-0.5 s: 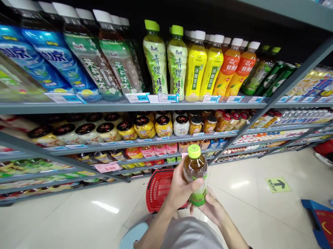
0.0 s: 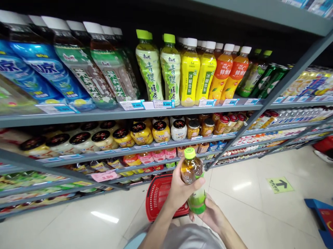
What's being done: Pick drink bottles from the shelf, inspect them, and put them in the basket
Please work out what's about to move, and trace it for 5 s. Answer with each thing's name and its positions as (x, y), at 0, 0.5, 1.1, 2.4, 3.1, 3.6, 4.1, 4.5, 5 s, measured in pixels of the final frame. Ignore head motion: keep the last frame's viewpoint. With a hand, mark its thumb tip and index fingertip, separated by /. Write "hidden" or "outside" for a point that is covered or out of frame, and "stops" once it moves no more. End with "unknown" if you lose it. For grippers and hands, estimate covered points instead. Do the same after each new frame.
green tea bottle with lime cap: (194, 181) (197, 187) (190, 180) (292, 194) outside (321, 211) outside outside (330, 233)
left hand: (204, 180)/(193, 157) (207, 181)/(200, 160) (200, 182)/(191, 158) outside/(306, 173) outside/(314, 183) outside/(303, 178) outside/(305, 182) outside/(310, 186) outside/(316, 189)
right hand: (204, 199)/(192, 198) (206, 196)/(189, 212) (201, 200)/(191, 189) (292, 241)/(280, 201) outside/(310, 230) outside/(317, 214) (329, 245)/outside outside outside/(304, 239)

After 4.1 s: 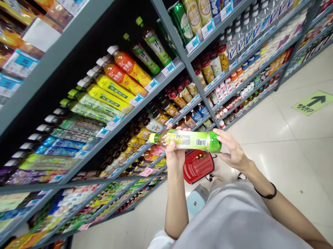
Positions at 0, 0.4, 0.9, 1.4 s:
green tea bottle with lime cap: (187, 140) (188, 141) (187, 147) (185, 147)
left hand: (174, 141)/(171, 124) (175, 144)/(173, 125) (169, 140)/(174, 126) (174, 139)/(176, 128)
right hand: (213, 151)/(218, 138) (214, 152)/(216, 134) (208, 161)/(199, 156) (205, 157)/(194, 160)

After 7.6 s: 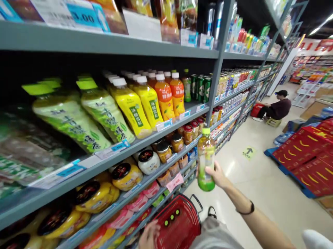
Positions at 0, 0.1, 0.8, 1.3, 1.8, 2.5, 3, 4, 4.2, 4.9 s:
green tea bottle with lime cap: (206, 161) (199, 181) (154, 220) (156, 212) (156, 222) (184, 205) (227, 192) (279, 184) (283, 183) (275, 188)
left hand: (157, 211)/(160, 214) (165, 209)/(169, 208) (153, 221)/(155, 205) (153, 210)/(151, 195) (139, 236)/(150, 195) (178, 212)/(177, 181) (240, 192)/(221, 172) (312, 178)/(283, 160) (325, 181)/(291, 160) (295, 177)/(264, 162)
right hand: (205, 168)/(200, 165) (199, 186)/(194, 184) (179, 225)/outside (179, 230)/(177, 211) outside/(176, 218) (209, 235)/(197, 210) (246, 222)/(230, 198) (289, 217)/(268, 193) (290, 214)/(269, 191) (295, 223)/(268, 199)

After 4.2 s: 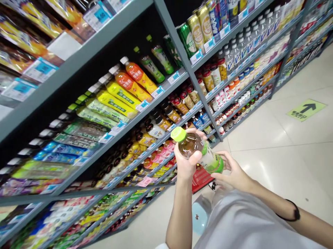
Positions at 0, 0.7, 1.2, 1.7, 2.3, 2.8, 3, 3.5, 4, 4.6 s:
green tea bottle with lime cap: (199, 151) (196, 155) (190, 155) (190, 159) (193, 156) (195, 152) (197, 152) (196, 153) (195, 153) (199, 155)
left hand: (202, 154)/(195, 132) (198, 148)/(187, 133) (183, 150)/(183, 137) (177, 151)/(182, 136) (174, 144)/(183, 132) (179, 140)/(184, 130) (178, 141)/(184, 129) (172, 140)/(183, 130) (176, 138)/(182, 136) (175, 140)/(184, 133)
right hand: (211, 175)/(213, 157) (208, 182)/(209, 162) (206, 183)/(208, 163) (209, 179)/(206, 164) (217, 162)/(202, 176) (213, 176)/(214, 156) (221, 170)/(215, 161) (222, 154)/(208, 171) (213, 177)/(212, 156) (224, 163)/(209, 167)

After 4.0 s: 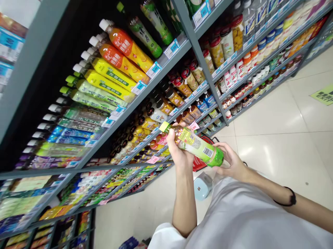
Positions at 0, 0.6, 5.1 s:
right hand: (212, 169)/(213, 147) (226, 157)/(208, 159) (240, 132)/(242, 134)

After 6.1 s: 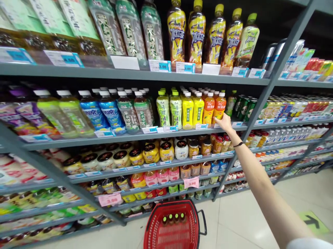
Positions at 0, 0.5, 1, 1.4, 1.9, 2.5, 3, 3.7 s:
orange juice bottle with white cap: (219, 110) (262, 141) (219, 238) (234, 220) (259, 226) (292, 247) outside outside
right hand: (214, 118)/(218, 116) (240, 147)/(243, 142) unknown

